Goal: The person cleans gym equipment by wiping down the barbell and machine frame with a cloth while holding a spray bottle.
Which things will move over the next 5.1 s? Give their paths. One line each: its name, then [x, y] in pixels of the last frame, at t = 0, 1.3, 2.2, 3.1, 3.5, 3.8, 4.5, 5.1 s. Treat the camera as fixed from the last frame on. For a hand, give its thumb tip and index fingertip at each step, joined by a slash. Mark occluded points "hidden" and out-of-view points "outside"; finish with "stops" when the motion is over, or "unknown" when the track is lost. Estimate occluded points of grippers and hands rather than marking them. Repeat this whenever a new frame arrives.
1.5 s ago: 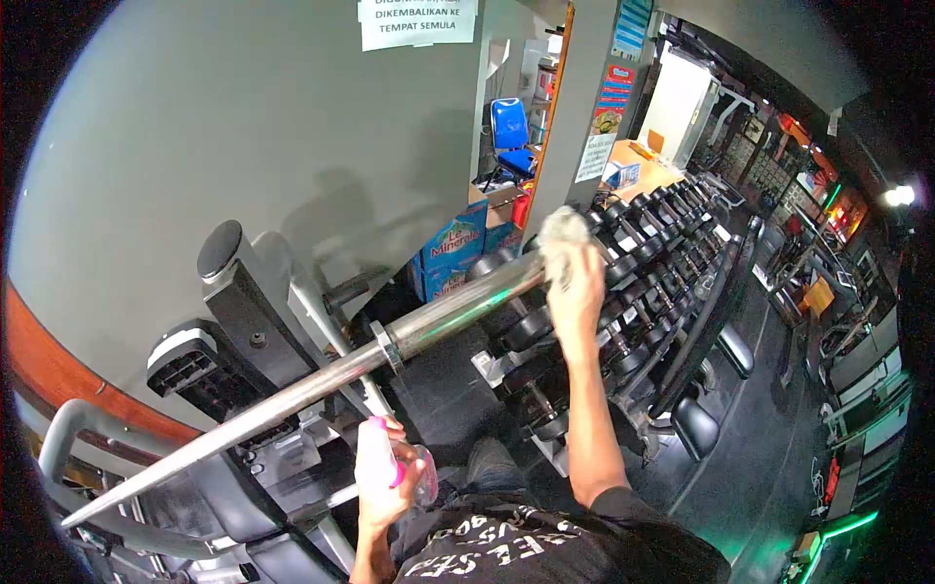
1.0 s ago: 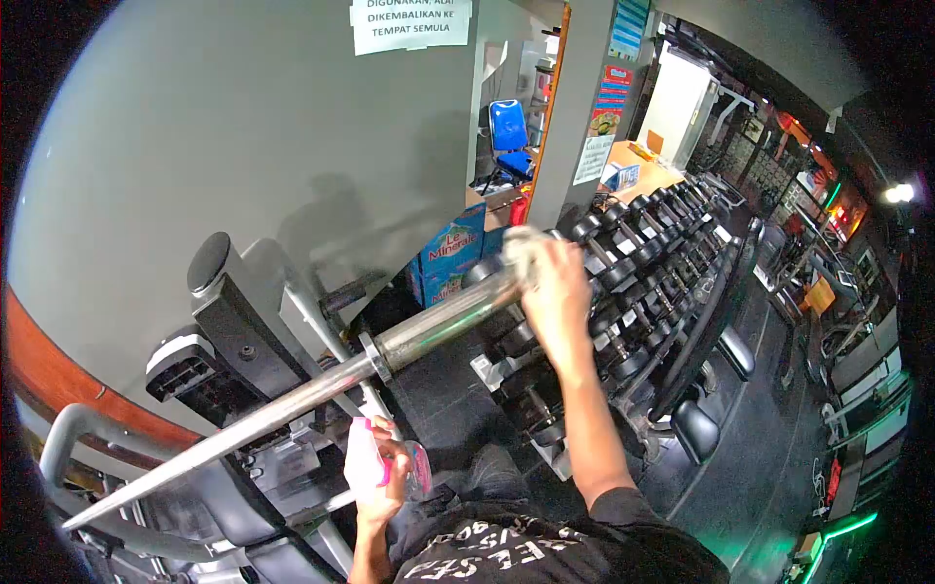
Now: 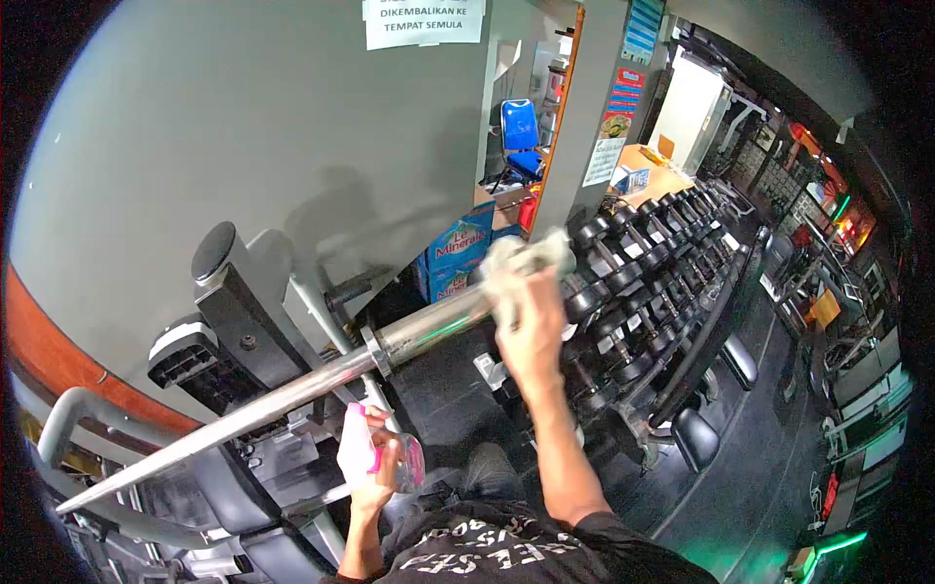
beige cleaning cloth: [519, 267] [394, 338] [551, 248] [557, 231] [579, 254] [392, 332] [406, 330] [453, 296]
clear spray bottle with pink nozzle: [380, 448] [363, 478] [363, 464] [362, 463] [360, 460] [373, 454] stops
left hand: [392, 433]/[377, 412] [388, 471]/[364, 445] [383, 456]/[363, 430] [382, 457]/[356, 418] [379, 453]/[355, 417] [394, 450]/[375, 418] stops
right hand: [506, 294]/[507, 280] [404, 360]/[392, 335] [553, 259]/[553, 237] [552, 231]/[561, 216] [568, 253]/[581, 242] [418, 344]/[408, 313] [437, 331]/[426, 319] [478, 295]/[462, 281]

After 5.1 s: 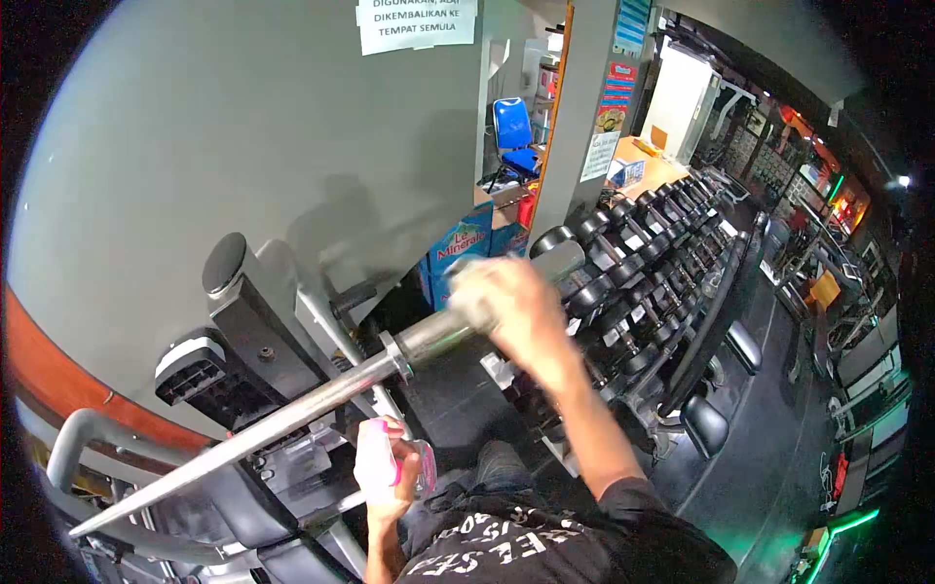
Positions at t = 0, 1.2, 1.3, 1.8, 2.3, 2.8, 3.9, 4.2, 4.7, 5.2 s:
beige cleaning cloth: [470, 296] [414, 351] [479, 297] [447, 323] [554, 264] [500, 295] [480, 280] [483, 285] [431, 330] [406, 341]
right hand: [494, 294]/[479, 281] [444, 361]/[438, 340] [496, 317]/[489, 296] [467, 342]/[462, 326] [542, 281]/[546, 256] [528, 261]/[543, 232] [490, 293]/[495, 277] [492, 299]/[496, 285] [449, 336]/[451, 319] [428, 347]/[433, 333]

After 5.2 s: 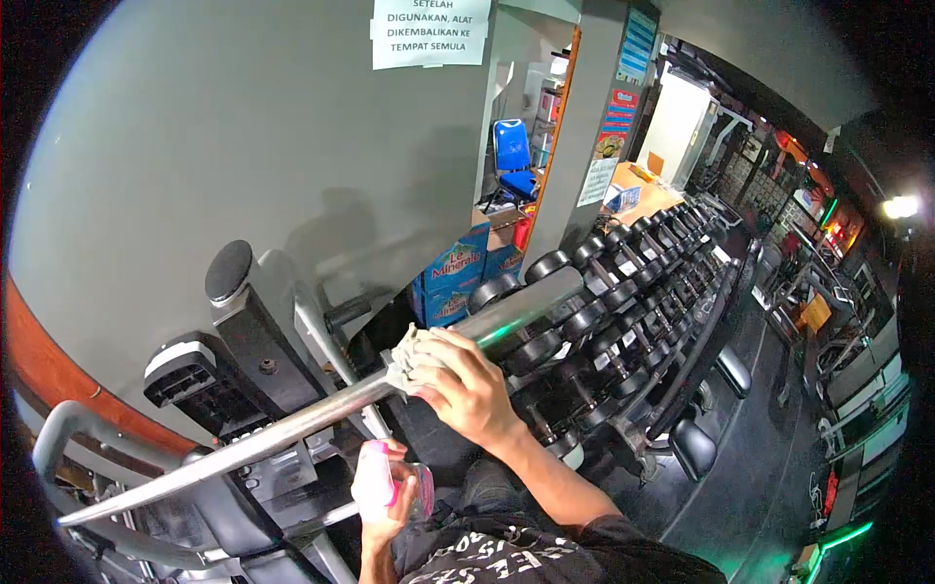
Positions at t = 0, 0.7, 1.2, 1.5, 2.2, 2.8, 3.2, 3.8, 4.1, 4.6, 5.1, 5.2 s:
beige cleaning cloth: [409, 361] [547, 265] [572, 282] [517, 287] [557, 284] [525, 309] [527, 306] [457, 343] [543, 284] [560, 277] [449, 326] [518, 277]
clear spray bottle with pink nozzle: [396, 480] [397, 489] [380, 491] [377, 491] [381, 484] [388, 477] [394, 481] [401, 478] [391, 488] [388, 496] [399, 499] [395, 500]
left hand: [411, 472]/[398, 453] [416, 481]/[398, 456] [400, 483]/[380, 459] [397, 482]/[379, 461] [402, 476]/[384, 455] [408, 472]/[391, 449] [415, 474]/[397, 451] [419, 473]/[403, 448] [409, 478]/[393, 458] [410, 488]/[391, 466] [421, 493]/[404, 469] [416, 494]/[400, 471]
right hand: [430, 368]/[436, 354] [554, 268]/[568, 262] [570, 284]/[584, 266] [530, 296]/[529, 282] [560, 292]/[561, 268] [534, 314]/[544, 277] [546, 329]/[541, 284] [493, 357]/[483, 321] [545, 310]/[552, 279] [566, 291]/[570, 267] [478, 339]/[469, 314] [521, 291]/[521, 273]

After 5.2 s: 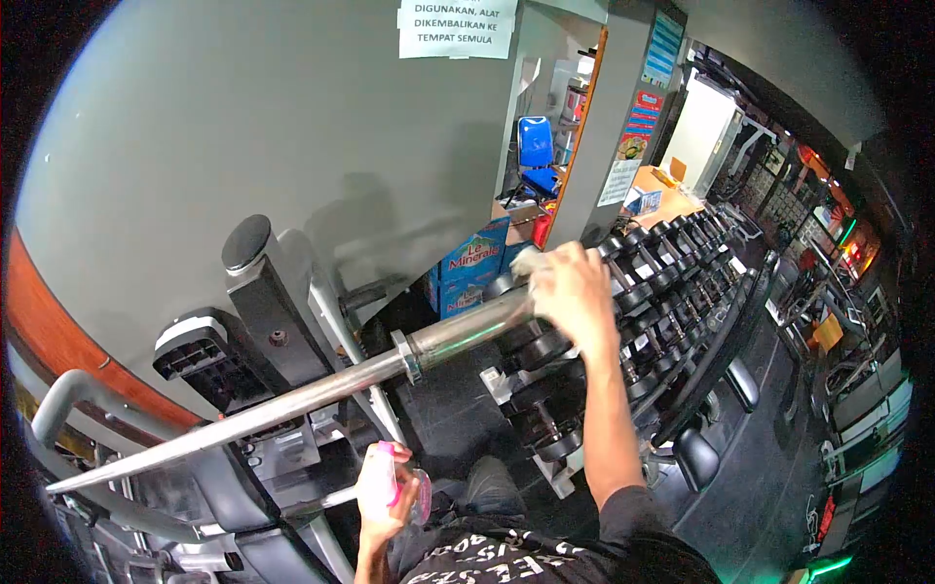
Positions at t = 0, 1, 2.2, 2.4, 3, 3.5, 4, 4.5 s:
beige cleaning cloth: [533, 267] [468, 321] [585, 286] [586, 330] [581, 387] [577, 308] [581, 287] [577, 286]
clear spray bottle with pink nozzle: [394, 482] [401, 463] [463, 454] [478, 435] [486, 397] [493, 330] [511, 306] [508, 308]
left hand: [416, 477]/[402, 453] [421, 459]/[409, 433] [487, 450]/[482, 440] [504, 434]/[498, 414] [508, 396]/[504, 383] [509, 327]/[503, 316] [524, 296]/[517, 297] [519, 298]/[514, 298]
right hand: [535, 281]/[537, 264] [483, 347]/[487, 317] [588, 303]/[598, 277] [594, 329]/[593, 315] [597, 377]/[579, 366] [591, 310]/[574, 302] [592, 284]/[579, 273] [584, 281]/[575, 273]

